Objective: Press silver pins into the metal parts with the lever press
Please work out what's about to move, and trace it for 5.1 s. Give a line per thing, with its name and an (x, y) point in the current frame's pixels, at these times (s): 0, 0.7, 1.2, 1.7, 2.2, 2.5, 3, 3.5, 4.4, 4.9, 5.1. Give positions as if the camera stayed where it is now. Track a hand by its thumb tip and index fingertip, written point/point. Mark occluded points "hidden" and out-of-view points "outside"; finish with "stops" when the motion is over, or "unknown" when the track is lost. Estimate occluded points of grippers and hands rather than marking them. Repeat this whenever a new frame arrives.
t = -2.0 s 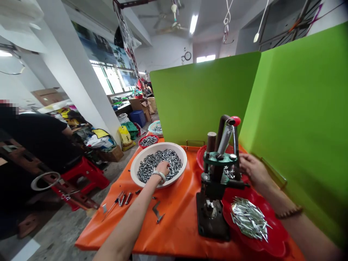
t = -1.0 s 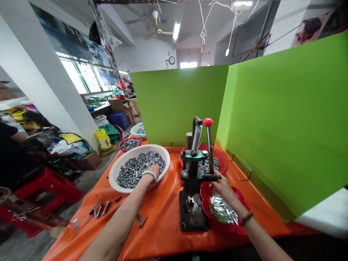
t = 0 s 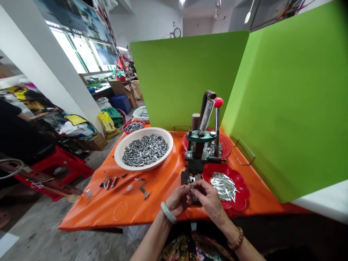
press lever with red knob: (217, 126) (217, 126) (217, 126) (217, 126) (217, 126) (217, 126) (217, 126) (217, 128) (226, 183) (219, 192) (216, 186)
small metal part: (190, 187) (190, 180) stops
left hand: (191, 187)/(191, 190) (189, 185)/(190, 177) (193, 183)/(192, 177) (192, 182)/(191, 177) (192, 183)/(192, 177) (191, 184)/(192, 178) (192, 181)/(192, 177) (193, 180)/(193, 181) (194, 184)/(192, 176) stops
right hand: (192, 189)/(192, 187) (194, 181)/(193, 181) (216, 176)/(213, 178) (218, 183)/(212, 181) (199, 175)/(197, 172) (195, 176)/(195, 175) (194, 177)/(193, 178) (219, 122)/(214, 126) (220, 247)/(225, 253) (200, 231)/(199, 231) (196, 216)/(193, 211)

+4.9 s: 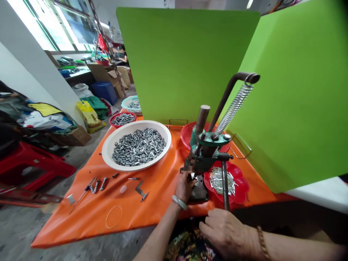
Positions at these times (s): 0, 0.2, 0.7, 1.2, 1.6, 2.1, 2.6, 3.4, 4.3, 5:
press lever with red knob: (225, 190) (220, 183) (224, 155) (229, 116) (228, 121) stops
small metal part: hidden hidden hidden hidden (165, 155) (186, 183) (195, 181) (193, 176) stops
left hand: (196, 181)/(192, 174) (196, 181)/(192, 175) (172, 163)/(172, 161) (144, 152)/(143, 152) (167, 159)/(165, 158) (190, 185)/(185, 185) (199, 187)/(195, 187) (194, 180)/(193, 173) stops
right hand: (208, 233)/(206, 232) (200, 215)/(197, 210) unknown

